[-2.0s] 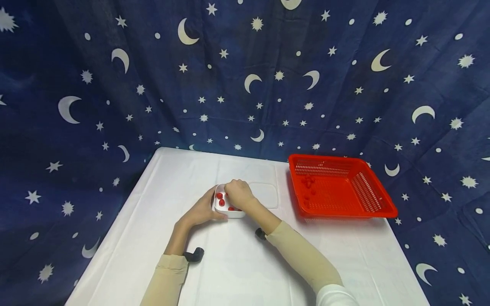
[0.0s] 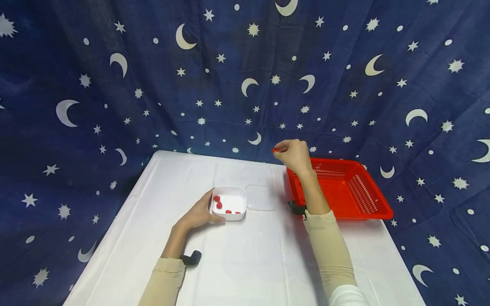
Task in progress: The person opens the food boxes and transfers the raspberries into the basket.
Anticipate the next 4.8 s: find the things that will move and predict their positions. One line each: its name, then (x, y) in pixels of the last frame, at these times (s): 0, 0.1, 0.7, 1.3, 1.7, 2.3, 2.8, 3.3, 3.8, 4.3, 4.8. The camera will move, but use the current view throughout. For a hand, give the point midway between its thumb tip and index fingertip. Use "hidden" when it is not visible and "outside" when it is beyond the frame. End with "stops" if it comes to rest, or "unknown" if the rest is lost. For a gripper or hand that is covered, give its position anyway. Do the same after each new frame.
red raspberry: (274, 150) (283, 149) (305, 162) hidden hidden hidden hidden hidden hidden hidden hidden
right hand: (277, 150) (285, 148) (308, 160) (310, 168) (311, 176) (309, 180) (311, 175) (300, 153) (265, 158) (233, 183) (224, 201)

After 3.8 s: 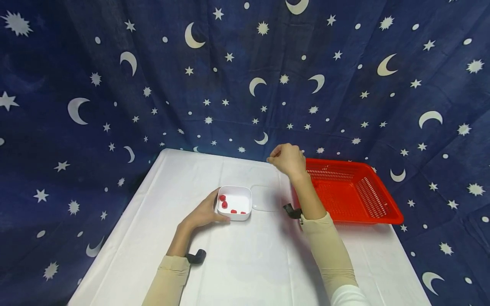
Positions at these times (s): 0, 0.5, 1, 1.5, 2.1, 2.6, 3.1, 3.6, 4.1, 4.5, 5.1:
red raspberry: (224, 205) (224, 205) (224, 205) (224, 205) (222, 206) (229, 196) (250, 175) (279, 158) (300, 158) (306, 163) hidden
right hand: (272, 158) (240, 184) (229, 200) (226, 207) (225, 208) (232, 200) (253, 177) (283, 159) (304, 158) (310, 163) (314, 171)

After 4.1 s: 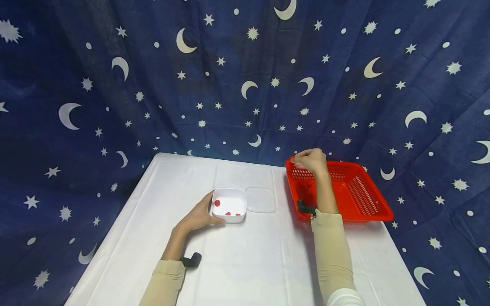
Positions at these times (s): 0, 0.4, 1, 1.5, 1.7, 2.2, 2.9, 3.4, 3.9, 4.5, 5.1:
right hand: (296, 159) (303, 163) (307, 172) (309, 177) (308, 178) (310, 179) (305, 159) (267, 161) (235, 184) (219, 202) (217, 203)

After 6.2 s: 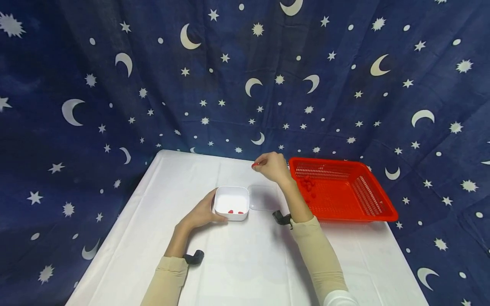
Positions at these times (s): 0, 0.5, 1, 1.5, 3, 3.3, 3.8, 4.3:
red raspberry: (255, 165) (285, 158) (300, 161) hidden hidden hidden hidden hidden
right hand: (255, 166) (288, 159) (302, 160) (311, 168) (317, 180) (319, 177) (309, 157) (272, 162)

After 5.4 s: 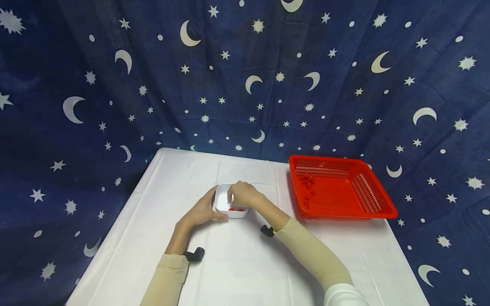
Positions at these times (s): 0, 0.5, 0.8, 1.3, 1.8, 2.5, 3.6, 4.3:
red raspberry: (231, 209) (231, 209) (231, 209) (231, 208) (235, 196) (272, 165) hidden hidden
right hand: (232, 205) (231, 210) (232, 211) (232, 211) (236, 200) (272, 166) (315, 159) (324, 175)

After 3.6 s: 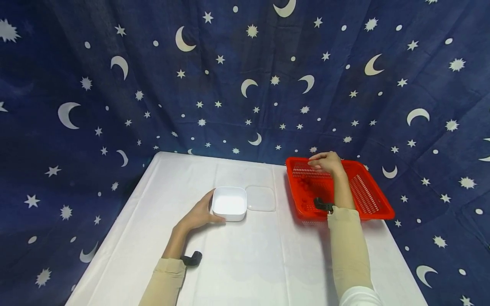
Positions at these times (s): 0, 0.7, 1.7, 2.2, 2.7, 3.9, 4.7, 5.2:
right hand: (312, 161) (320, 176) (322, 181) (318, 162) (286, 153) (233, 211) (236, 215) (235, 204)

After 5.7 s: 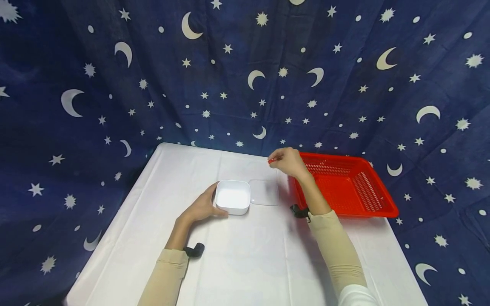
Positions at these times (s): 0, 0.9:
right hand: (271, 162) (323, 155)

